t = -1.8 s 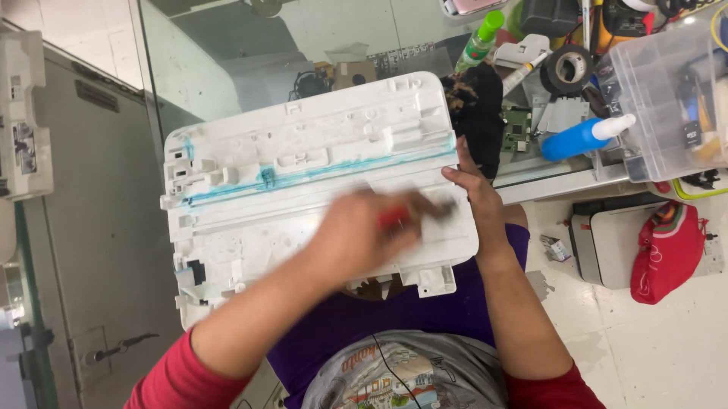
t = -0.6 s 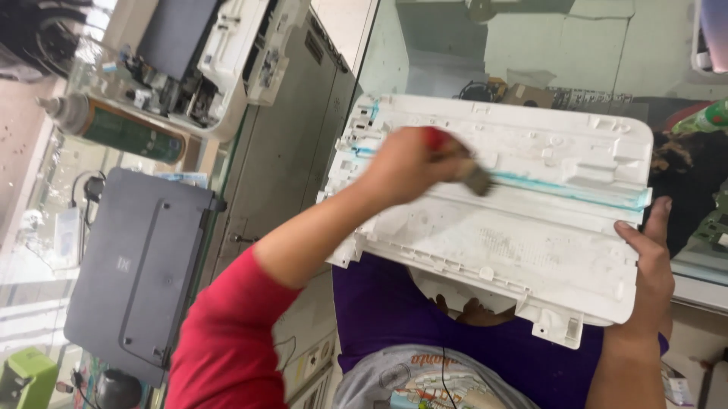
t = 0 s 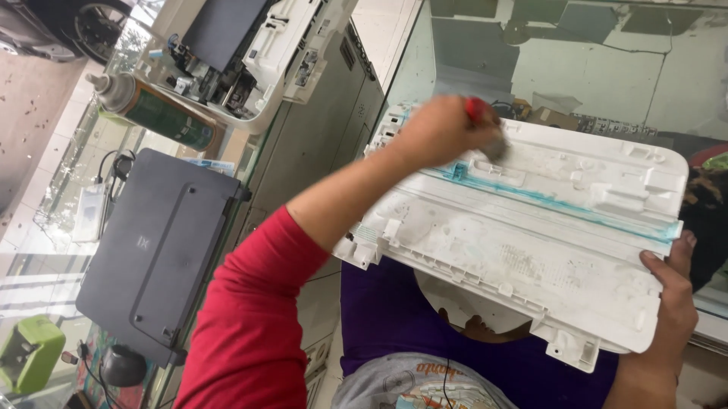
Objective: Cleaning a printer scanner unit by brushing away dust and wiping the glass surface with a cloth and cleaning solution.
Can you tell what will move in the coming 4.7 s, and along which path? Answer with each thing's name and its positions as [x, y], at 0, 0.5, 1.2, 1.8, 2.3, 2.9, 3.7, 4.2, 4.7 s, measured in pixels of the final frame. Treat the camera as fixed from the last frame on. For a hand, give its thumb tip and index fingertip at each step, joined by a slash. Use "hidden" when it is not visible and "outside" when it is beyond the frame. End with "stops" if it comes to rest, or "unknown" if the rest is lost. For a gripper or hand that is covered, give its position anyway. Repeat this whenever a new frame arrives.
printer scanner unit: [518, 227] [504, 229] [503, 227] [517, 216] [519, 213] [500, 224] [506, 223] [518, 192] [525, 107]
paintbrush with red-tipped handle: [486, 127] [420, 76] [515, 138] [653, 99] [641, 129] [417, 94] [325, 226] [296, 167] [336, 38]
left hand: [506, 139]/[501, 147] [429, 74]/[431, 84] [508, 134]/[523, 146] [650, 121]/[654, 113] [647, 145]/[640, 135] [415, 75]/[391, 105] [351, 239]/[341, 198] [313, 177]/[313, 141] [358, 18]/[358, 28]
right hand: [627, 276]/[649, 258] [632, 284]/[644, 260] [625, 281]/[641, 256] [638, 270]/[648, 244] [633, 272]/[642, 249] [629, 279]/[640, 255] [626, 284]/[658, 254] [694, 266]/outside [701, 108]/outside

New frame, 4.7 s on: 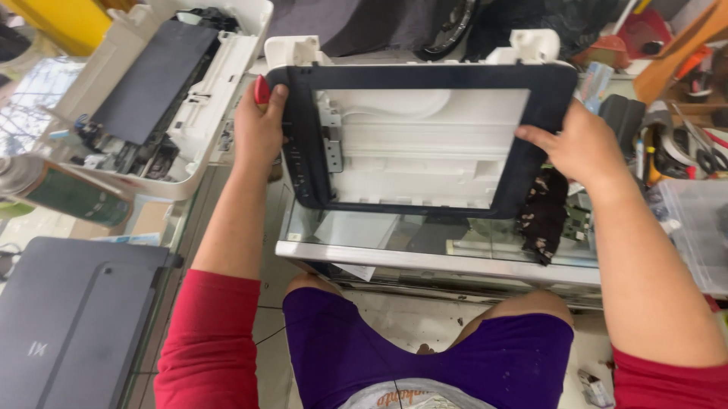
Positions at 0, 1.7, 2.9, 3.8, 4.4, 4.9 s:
printer scanner unit: [419, 139] [434, 178] [430, 184] [436, 176] stops
paintbrush with red-tipped handle: [264, 102] [244, 218] [269, 137] [340, 146] [352, 73] [299, 176]
left hand: [282, 86]/[281, 94] [238, 196]/[247, 201] [282, 136]/[280, 142] [353, 138]/[344, 150] [352, 79]/[354, 85] [319, 159]/[299, 173]
right hand: [517, 128]/[545, 95] [494, 294]/[481, 278] [478, 237]/[453, 254] [475, 233]/[450, 250] stops

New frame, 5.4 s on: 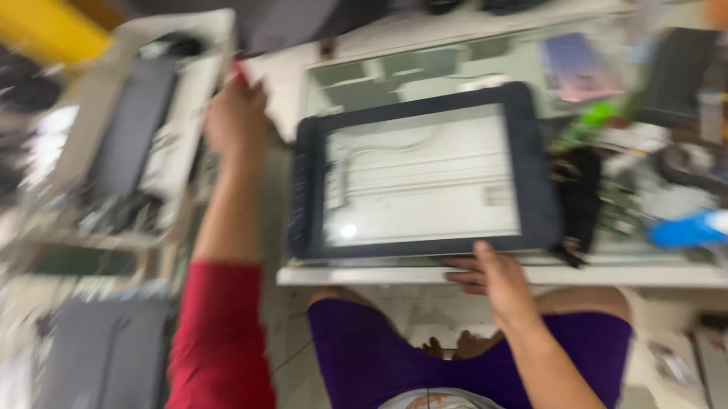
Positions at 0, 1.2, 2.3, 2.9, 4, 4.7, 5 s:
paintbrush with red-tipped handle: [255, 105] [614, 230] [570, 211] [586, 212] [694, 208] stops
blue spray bottle: [689, 229] [689, 229] [539, 300] [416, 319] [400, 323] [423, 301] [416, 325]
black patterned cloth: [577, 199] [577, 199] [577, 199] [577, 199] [577, 199] [584, 192] [626, 192]
left hand: [261, 88]/[251, 101] [465, 358]/[473, 326] [515, 348]/[511, 284] [424, 316]/[412, 262] [395, 312]/[408, 260] [435, 312]/[434, 281] [430, 322]/[423, 290]
right hand: [482, 241]/[461, 257] [606, 257]/[607, 256] [525, 311]/[556, 293] [587, 241]/[607, 224] [701, 266]/[706, 253] [597, 228]/[606, 223] [700, 218]/[663, 201]

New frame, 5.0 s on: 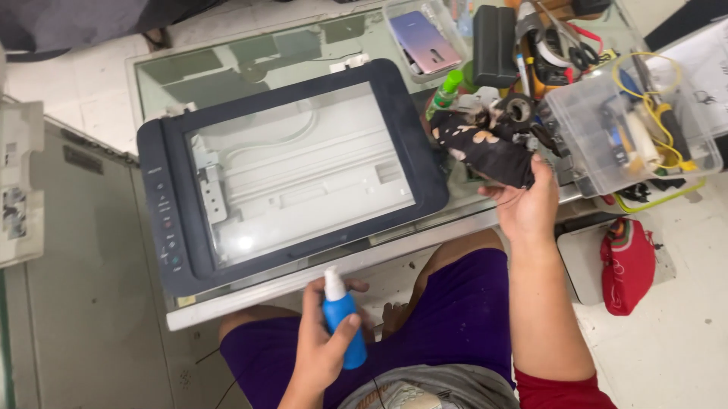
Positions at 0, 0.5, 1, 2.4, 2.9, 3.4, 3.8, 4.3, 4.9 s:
blue spray bottle: [342, 320] [360, 293] [364, 199] [392, 187] [392, 185] [288, 224] [258, 236] stops
black patterned cloth: [483, 148] [496, 164] [478, 169] [485, 166] [488, 165] [497, 171] [460, 176] [360, 64] [362, 202]
left hand: [355, 313]/[340, 283] [375, 282]/[356, 235] [372, 207]/[379, 154] [391, 198]/[407, 150] [392, 198]/[406, 150] [314, 229]/[283, 171] [269, 225]/[229, 181] [268, 223]/[233, 180] [265, 219]/[231, 186]
right hand: [534, 158]/[508, 150] [500, 182]/[513, 173] [480, 186]/[499, 178] [488, 180]/[503, 178] [491, 178]/[507, 174] [497, 193]/[530, 178] [458, 210]/[473, 191] [390, 85]/[369, 69] [396, 227]/[368, 219]

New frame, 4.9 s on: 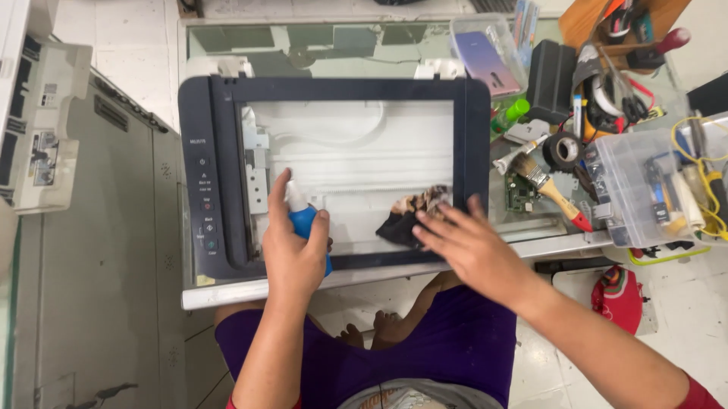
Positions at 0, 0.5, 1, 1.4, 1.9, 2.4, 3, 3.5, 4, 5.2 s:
printer scanner unit: [336, 176] [336, 176] [336, 176] [336, 176] [352, 170] [344, 169] [341, 167] [338, 170] [338, 167] [331, 169]
blue spray bottle: [306, 227] [281, 221] [187, 281] stops
black patterned cloth: [414, 216] [418, 203] [423, 199] [423, 197] [439, 191] [420, 206] [413, 112] [452, 200] [431, 82] [430, 62]
left hand: [318, 216]/[288, 177] [281, 208]/[256, 172] [189, 274]/[169, 262] [194, 317]/[125, 319] [313, 255]/[299, 247] [359, 248]/[357, 237] [356, 250]/[351, 241] [358, 251]/[351, 245] [354, 243]/[339, 283] [350, 243]/[345, 272]
right hand: [440, 247]/[415, 234] [451, 224]/[428, 209] [455, 216]/[431, 205] [459, 214]/[434, 202] [480, 207]/[465, 188] [444, 242]/[417, 225] [431, 151]/[405, 133] [486, 243]/[456, 218] [460, 109]/[431, 92] [465, 88]/[441, 60]

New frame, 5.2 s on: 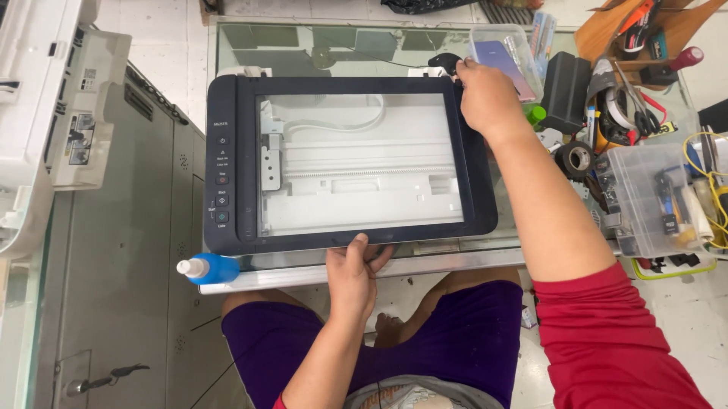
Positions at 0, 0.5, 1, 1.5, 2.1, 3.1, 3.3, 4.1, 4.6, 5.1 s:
black patterned cloth: [448, 65] [487, 210] [455, 67] [490, 197] [519, 152] [416, 218] [447, 210] [433, 215] [421, 207] [444, 207]
left hand: [364, 235]/[358, 264] [363, 244]/[354, 236] [366, 235]/[357, 226] [365, 239]/[352, 231] [361, 239]/[349, 229] [349, 237]/[351, 227] stops
right hand: [481, 91]/[459, 63] [499, 253]/[479, 218] [473, 88]/[460, 74] [492, 248]/[476, 215] [514, 200]/[503, 170] [438, 239]/[420, 231] [466, 233]/[457, 222] [447, 231]/[442, 232] [433, 227]/[432, 226] [472, 229]/[454, 223]

